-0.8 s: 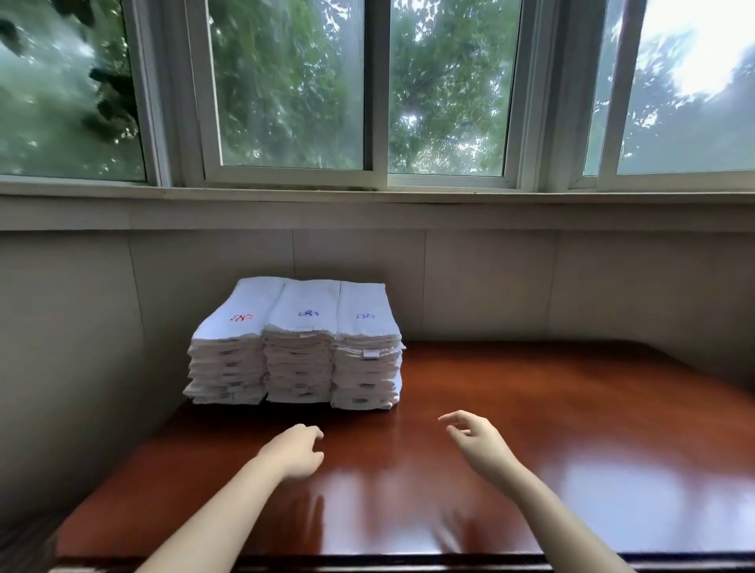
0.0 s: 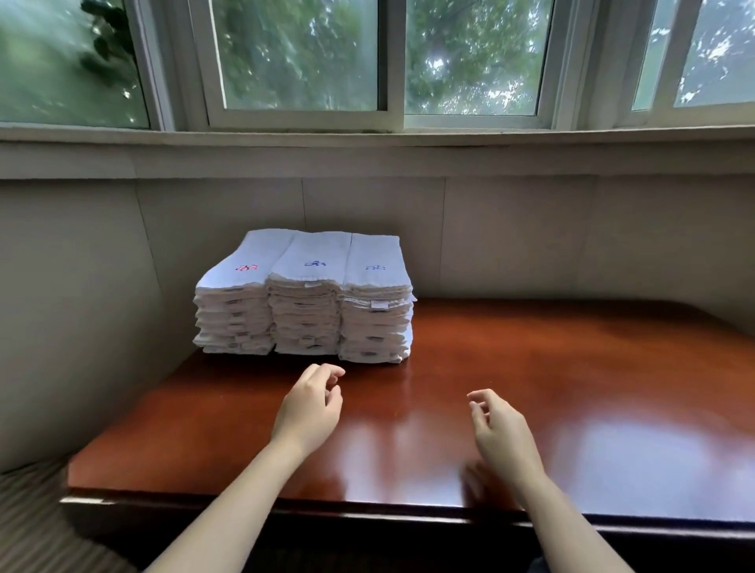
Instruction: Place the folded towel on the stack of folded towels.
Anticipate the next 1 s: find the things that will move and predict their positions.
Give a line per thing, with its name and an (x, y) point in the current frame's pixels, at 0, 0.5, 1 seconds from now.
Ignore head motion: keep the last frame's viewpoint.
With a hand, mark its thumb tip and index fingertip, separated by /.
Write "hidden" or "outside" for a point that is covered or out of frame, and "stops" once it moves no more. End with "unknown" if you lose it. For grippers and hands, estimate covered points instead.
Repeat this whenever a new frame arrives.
left hand: (332, 386)/(343, 373) (351, 347)/(360, 341) (344, 268)/(347, 264)
right hand: (473, 405)/(466, 401) (427, 340)/(423, 335) (388, 262)/(384, 257)

